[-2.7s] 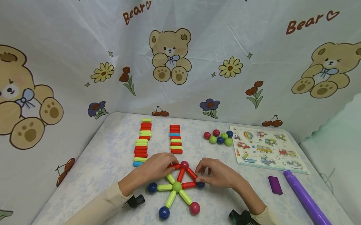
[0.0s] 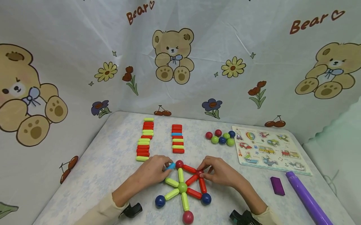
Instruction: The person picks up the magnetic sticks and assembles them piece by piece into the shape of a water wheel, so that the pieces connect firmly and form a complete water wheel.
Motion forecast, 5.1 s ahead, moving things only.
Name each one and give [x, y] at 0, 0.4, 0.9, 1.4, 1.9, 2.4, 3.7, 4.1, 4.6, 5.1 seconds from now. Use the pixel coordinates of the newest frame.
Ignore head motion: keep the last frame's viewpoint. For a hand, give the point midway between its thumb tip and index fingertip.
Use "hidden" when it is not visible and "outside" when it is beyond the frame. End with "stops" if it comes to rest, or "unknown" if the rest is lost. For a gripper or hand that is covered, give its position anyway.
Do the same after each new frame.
red magnetic stick: [190, 169] [190, 169] [193, 173] [197, 177] [202, 182] [203, 183] [202, 184] [202, 184] [200, 192] [202, 194]
blue magnetic stick: [170, 166] [171, 169] [177, 168] [179, 169] [185, 171] [187, 171] [188, 170] [188, 170] [190, 174] [192, 171]
lime green magnetic stick: [142, 159] [142, 159] [142, 159] [143, 159] [143, 159] [148, 165] [167, 173] [170, 174] [172, 171] [177, 169]
left hand: [175, 168] [176, 171] [180, 170] [165, 162] [145, 163] [151, 168] [170, 174] [173, 175] [176, 172] [174, 166]
right hand: [201, 175] [202, 176] [196, 176] [194, 171] [197, 174] [198, 174] [199, 174] [199, 175] [198, 179] [191, 172]

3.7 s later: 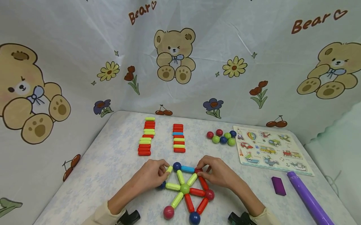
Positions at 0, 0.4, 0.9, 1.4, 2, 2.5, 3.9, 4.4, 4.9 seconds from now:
red magnetic stick: [203, 183] [203, 183] [201, 191] [203, 193] [206, 199] [206, 200] [206, 201] [201, 205] [194, 207]
blue magnetic stick: [188, 169] [188, 169] [191, 173] [192, 170] [203, 176] [203, 178] [204, 178] [203, 183] [203, 187]
lime green magnetic stick: [168, 171] [171, 172] [173, 169] [178, 167] [186, 166] [187, 167] [188, 167] [189, 168] [192, 168]
red magnetic stick: [144, 154] [144, 154] [144, 154] [144, 154] [145, 156] [147, 161] [169, 174] [172, 170] [176, 165]
left hand: [171, 173] [174, 174] [177, 171] [175, 165] [149, 159] [151, 164] [174, 176] [175, 172] [178, 167]
right hand: [199, 173] [200, 174] [198, 178] [192, 171] [199, 168] [199, 169] [200, 169] [201, 172] [197, 173]

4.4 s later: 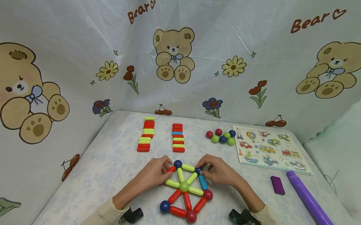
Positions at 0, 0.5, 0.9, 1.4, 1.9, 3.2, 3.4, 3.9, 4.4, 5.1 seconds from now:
red magnetic stick: [200, 204] [193, 206] [193, 206] [193, 207] [191, 211] [185, 213] [185, 213] [184, 210] [183, 205] [184, 204]
blue magnetic stick: [202, 182] [203, 186] [203, 189] [208, 192] [209, 197] [206, 201] [206, 201] [204, 199] [203, 196] [203, 193]
lime green magnetic stick: [188, 167] [191, 168] [196, 169] [203, 171] [205, 175] [204, 179] [204, 179] [203, 177] [203, 174] [202, 172]
red magnetic stick: [171, 170] [175, 165] [176, 165] [186, 164] [188, 165] [187, 167] [187, 167] [188, 165] [187, 162] [186, 161]
red magnetic stick: [143, 149] [143, 149] [143, 149] [145, 150] [144, 154] [170, 172] [170, 171] [171, 168] [172, 166] [169, 169]
left hand: [175, 171] [177, 167] [175, 162] [149, 154] [146, 158] [174, 174] [174, 173] [174, 171] [175, 169] [158, 152]
right hand: [200, 172] [197, 173] [191, 171] [198, 165] [201, 167] [199, 169] [199, 169] [199, 167] [199, 165] [198, 164]

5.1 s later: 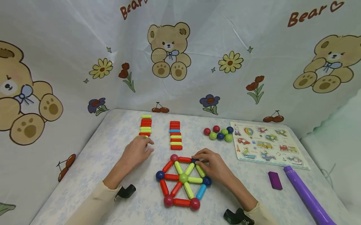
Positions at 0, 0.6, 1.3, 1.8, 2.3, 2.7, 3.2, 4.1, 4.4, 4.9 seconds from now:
red magnetic stick: [145, 146] [148, 148] [183, 172] [184, 171] [183, 170] [183, 170] [183, 174] stops
lime green magnetic ball: [228, 137] [228, 137] [228, 137] [228, 137] [228, 139] [217, 140] [189, 160] [185, 169] stops
red magnetic stick: [177, 148] [177, 148] [177, 148] [177, 148] [177, 148] [177, 148] [177, 148] [176, 148] [170, 149] [169, 159]
left hand: [155, 150] [151, 149] [187, 174] [187, 175] [187, 174] [187, 174] [177, 161] [176, 150] [171, 151] [171, 159]
right hand: [196, 162] [196, 161] [196, 161] [224, 140] [230, 139] [219, 142] [191, 162] [186, 170] stops

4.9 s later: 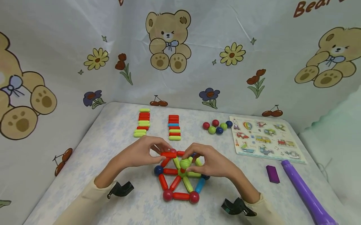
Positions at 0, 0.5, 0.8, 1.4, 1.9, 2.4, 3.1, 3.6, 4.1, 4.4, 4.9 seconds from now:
red magnetic stick: [169, 154] [172, 161] stops
lime green magnetic stick: [139, 135] [139, 135] [140, 135] [141, 135] [142, 139] [156, 160] [159, 164] stops
dark blue magnetic ball: [219, 131] [219, 131] [219, 131] [219, 131] [219, 131] [219, 131] [219, 131] [219, 130] [219, 133] [207, 129] [159, 153]
left hand: [170, 155] [173, 162] [166, 150] [142, 140] [146, 143] [158, 162] [161, 167] [160, 167] [160, 168] [160, 167] [156, 166]
right hand: [186, 166] [186, 165] [186, 165] [186, 165] [186, 165] [185, 165] [187, 161] [216, 130] [220, 132] [208, 130] [161, 155]

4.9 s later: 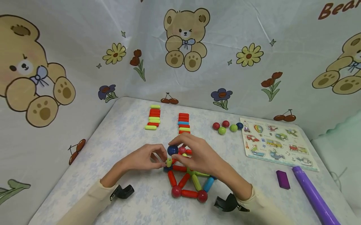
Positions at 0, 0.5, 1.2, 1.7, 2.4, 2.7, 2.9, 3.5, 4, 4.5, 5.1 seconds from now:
dark blue magnetic ball: [173, 150] [168, 156] stops
lime green magnetic stick: [151, 128] [151, 128] [151, 128] [142, 137] [170, 169] [185, 170] stops
red magnetic stick: [153, 124] [153, 124] [153, 124] [153, 124] [153, 124] [153, 124] [153, 124] [153, 124] [153, 125] [145, 136] [169, 174]
left hand: [167, 163] [154, 143] [154, 132] [145, 139] [175, 171] [190, 173] [192, 173] [175, 145] [157, 128] [147, 138] [171, 176]
right hand: [174, 153] [169, 159] [179, 159] [195, 163] [197, 161] [198, 161] [198, 161] [198, 161] [200, 158] [213, 143] [225, 131]

